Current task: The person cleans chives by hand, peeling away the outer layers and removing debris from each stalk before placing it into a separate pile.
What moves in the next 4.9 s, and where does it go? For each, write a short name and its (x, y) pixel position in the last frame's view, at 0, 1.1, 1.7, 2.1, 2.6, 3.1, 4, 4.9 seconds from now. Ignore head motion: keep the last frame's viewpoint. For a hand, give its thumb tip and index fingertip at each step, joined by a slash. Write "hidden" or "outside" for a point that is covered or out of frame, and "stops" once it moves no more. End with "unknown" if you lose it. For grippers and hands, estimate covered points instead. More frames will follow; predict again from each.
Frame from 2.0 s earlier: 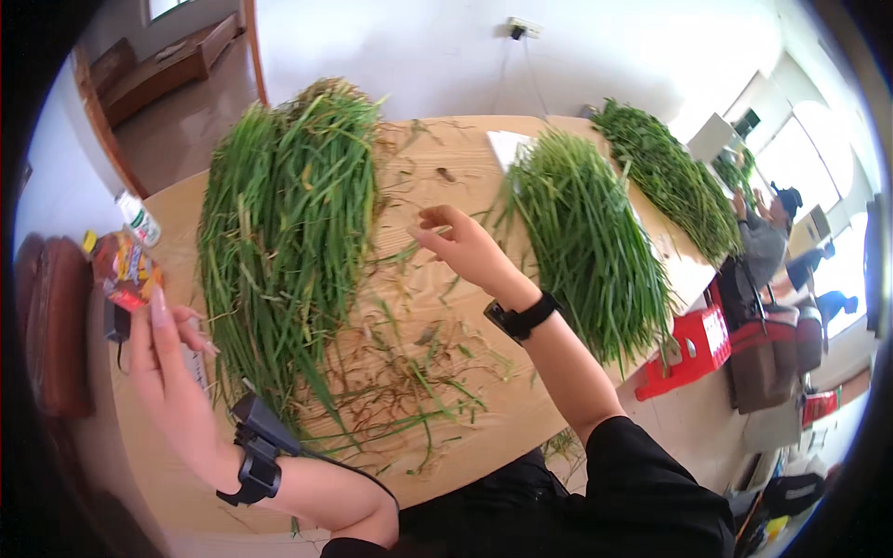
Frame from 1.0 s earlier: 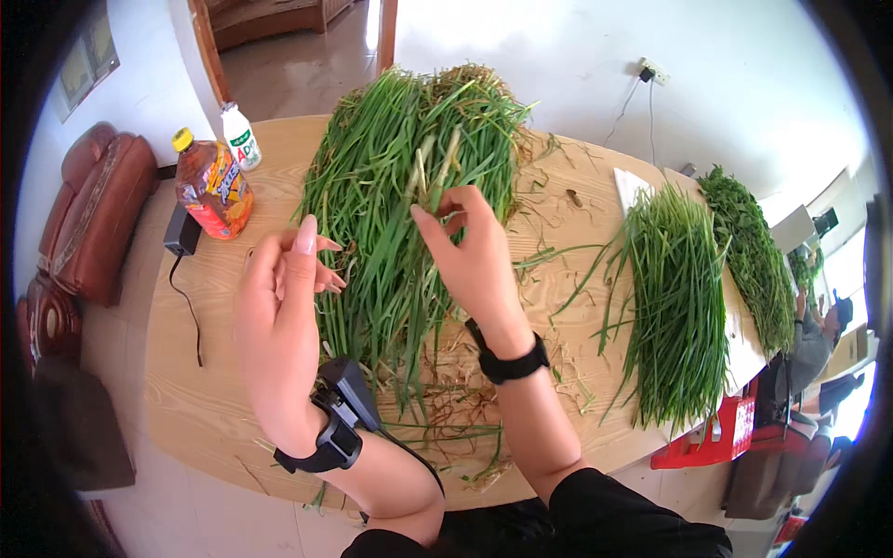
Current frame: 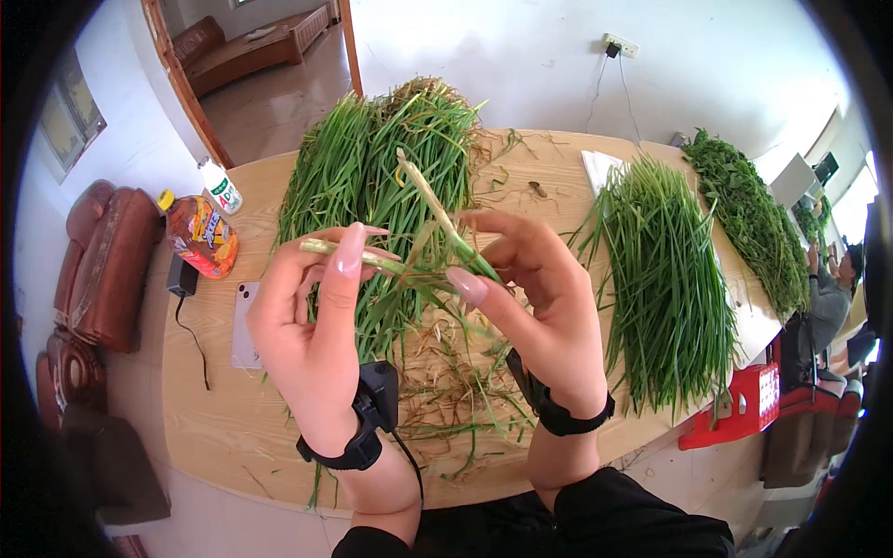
chive stalk with pale base: (477, 262) (575, 247) (578, 288) (537, 284) (565, 272) (496, 294) (439, 307) (459, 318)
thin chive stalk: (384, 262) (177, 230) hidden hidden hidden hidden hidden hidden
left hand: (345, 242)/(352, 240) (136, 322)/(142, 298) (512, 340)/(504, 309) (490, 329)/(476, 323) (510, 334)/(503, 319) (504, 301)/(481, 248) (319, 254)/(380, 268) (323, 291)/(331, 275)
right hand: (469, 275)/(472, 241) (603, 199)/(553, 199) (654, 237)/(540, 238) (659, 259)/(579, 242) (549, 281)/(537, 269) (499, 324)/(489, 303) (447, 340)/(459, 334) (463, 346)/(464, 329)

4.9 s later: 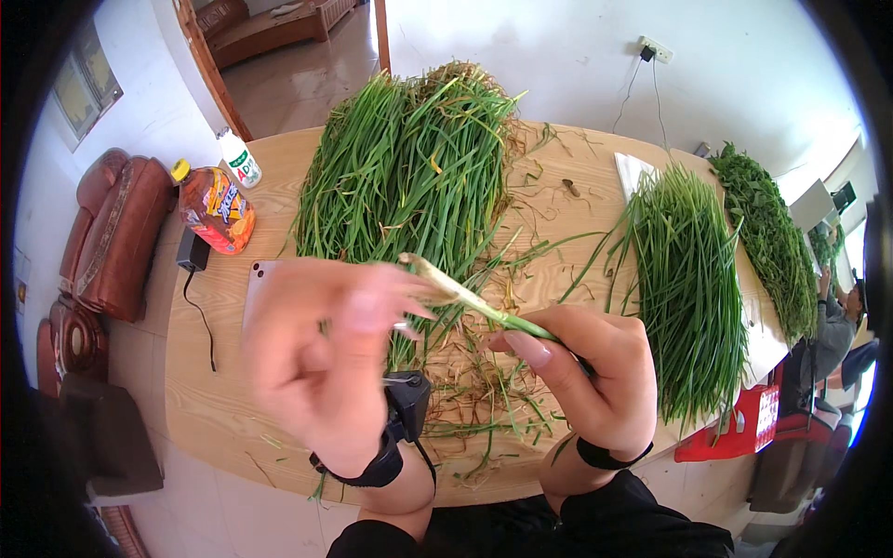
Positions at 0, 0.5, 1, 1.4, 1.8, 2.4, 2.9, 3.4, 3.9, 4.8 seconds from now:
chive stalk with pale base: (513, 322) (516, 331) (535, 318) (515, 354) (540, 384) (529, 368) (528, 372) (575, 350) (476, 282) (426, 235)
left hand: (382, 289)/(387, 269) (412, 287)/(408, 261) (117, 466)/(132, 485) (140, 540)/outside (523, 433)/(502, 378) (321, 266)/(354, 291) (531, 411)/(504, 346) (226, 244)/(229, 229) (354, 274)/(370, 251) (298, 226)/(311, 199)
right hand: (516, 352)/(517, 334) (517, 357)/(519, 337) (536, 344)/(527, 306) (518, 394)/(518, 330) (535, 413)/(551, 360) (551, 399)/(559, 346) (548, 410)/(557, 360) (578, 385)/(606, 344) (600, 304)/(595, 279) (607, 203)/(547, 187)

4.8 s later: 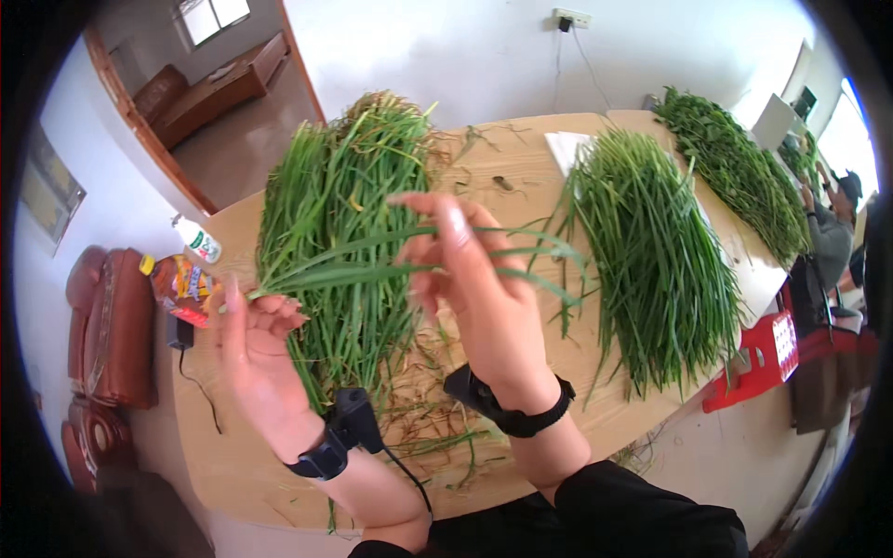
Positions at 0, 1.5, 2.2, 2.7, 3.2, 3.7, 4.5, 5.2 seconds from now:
chive stalk with pale base: (356, 273) (705, 256) (705, 256) hidden hidden hidden hidden hidden
broad-leaved chive stalk: hidden hidden hidden (399, 306) (445, 269) (333, 268) (322, 274) (271, 303)
left hand: (226, 301)/(235, 275) (669, 150)/(633, 122) (298, 248)/(290, 252) (398, 334)/(391, 325) (432, 304)/(421, 300) (324, 230)/(345, 243) (324, 253)/(310, 201) (228, 273)/(219, 217)
right hand: (452, 211)/(410, 210) (683, 467)/(685, 470) (351, 252)/(365, 241) (390, 243)/(396, 242) (520, 173)/(494, 174) (498, 204)/(522, 157) (382, 305)/(403, 314) (798, 388)/(817, 374)

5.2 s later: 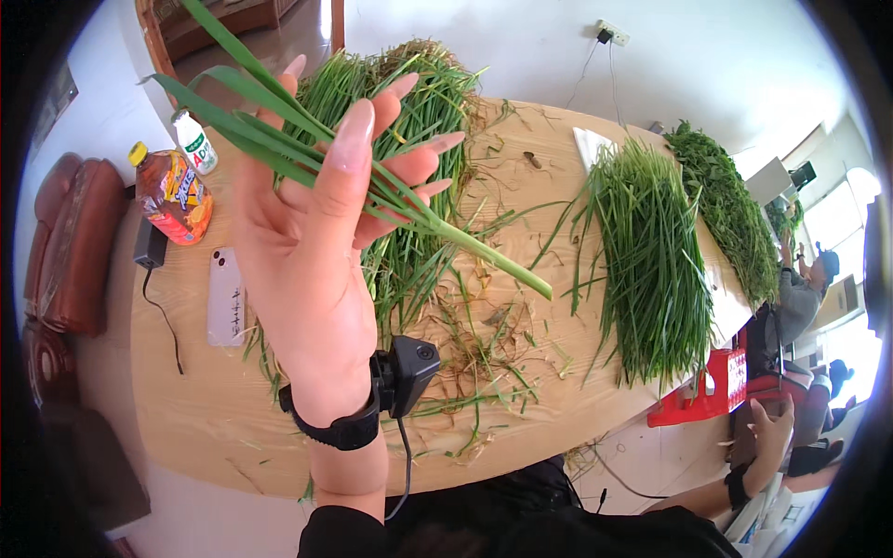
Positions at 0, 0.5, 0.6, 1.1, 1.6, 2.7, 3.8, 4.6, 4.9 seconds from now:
broad-leaved chive stalk: (377, 188) (407, 211) (397, 204) (361, 194) (440, 228) (457, 226) (453, 221) (473, 229) (479, 227)
left hand: (353, 123)/(322, 66) (433, 166)/(435, 144) (420, 158)/(434, 144) (316, 146)/(374, 119) (430, 180)/(409, 194) (403, 179)/(436, 159) (416, 178)/(412, 161) (448, 195)/(425, 205) (451, 196)/(436, 206)
right hand: (764, 403)/(781, 396) (493, 297)/(499, 265) (492, 272)/(488, 254) (558, 192)/(520, 233) (611, 182)/(549, 224) (607, 233)/(590, 247) (543, 211)/(509, 186) (623, 170)/(582, 198) (630, 168)/(592, 182)

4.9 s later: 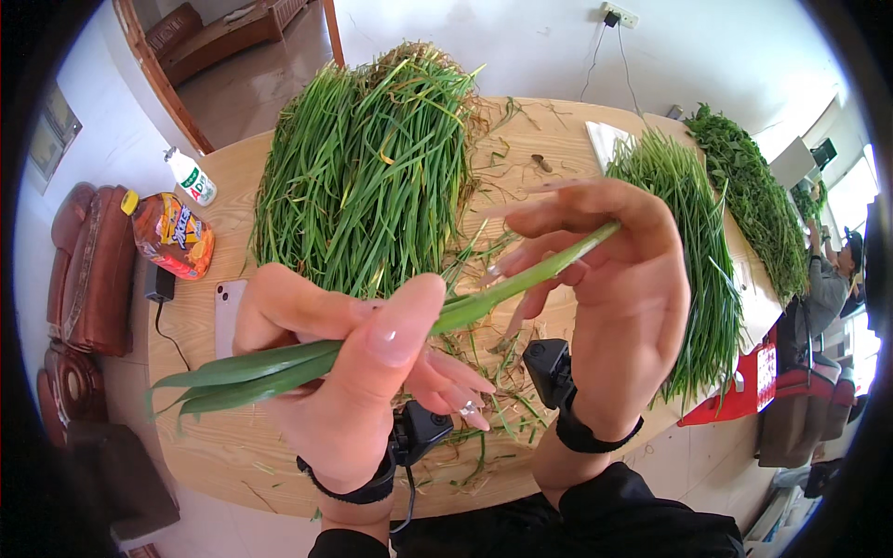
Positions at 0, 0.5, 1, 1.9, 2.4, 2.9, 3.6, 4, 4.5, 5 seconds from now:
broad-leaved chive stalk: (412, 328) (405, 332) (372, 317) (284, 258) (373, 287) (353, 317) (365, 322) (368, 318) (482, 314) (445, 405)
left hand: (358, 306)/(367, 294) (331, 299)/(344, 277) (305, 282)/(313, 294) (216, 218)/(277, 222) (376, 283)/(395, 294) (282, 233)/(335, 262) (285, 248)/(349, 260) (224, 250)/(297, 242) (124, 338)/(161, 335) (109, 287)/(128, 284)
right hand: (632, 216)/(582, 230) (613, 228)/(561, 270) (570, 254)/(495, 232) (475, 321)/(473, 305) (412, 379)/(445, 370) (407, 409)/(431, 384) (371, 327)/(350, 309) (386, 331)/(412, 346) (472, 314)/(494, 336) (473, 397)/(493, 396)

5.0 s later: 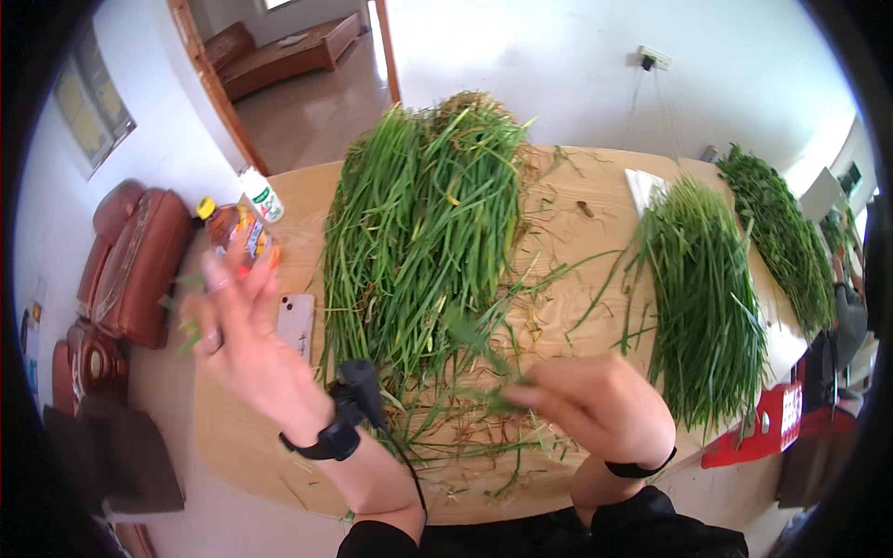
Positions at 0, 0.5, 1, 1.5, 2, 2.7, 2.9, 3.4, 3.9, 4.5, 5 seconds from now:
broad-leaved chive stalk: (509, 388) (745, 435) (848, 230) (710, 265) hidden hidden hidden hidden hidden hidden hidden
chive stalk with bent leaf: hidden hidden hidden hidden hidden (739, 317) (741, 311) (787, 294) (614, 325) (574, 311) (605, 323)
left hand: (232, 263)/(248, 265) (532, 288)/(534, 244) (502, 303)/(510, 302) (360, 273)/(390, 279) (299, 262)/(327, 264) (317, 264)/(340, 251) (317, 264)/(340, 247) (341, 262)/(363, 246) (592, 353)/(579, 313) (567, 329)/(561, 347) (607, 329)/(582, 387)
right hand: (533, 381)/(546, 384) (746, 416)/(727, 419) (863, 252)/(848, 241) (715, 283)/(716, 284) (737, 309)/(743, 291) (735, 300)/(742, 297) (735, 296)/(745, 288) (808, 252)/(807, 252) (673, 258)/(645, 259) (580, 290)/(563, 291) (745, 243)/(704, 226)

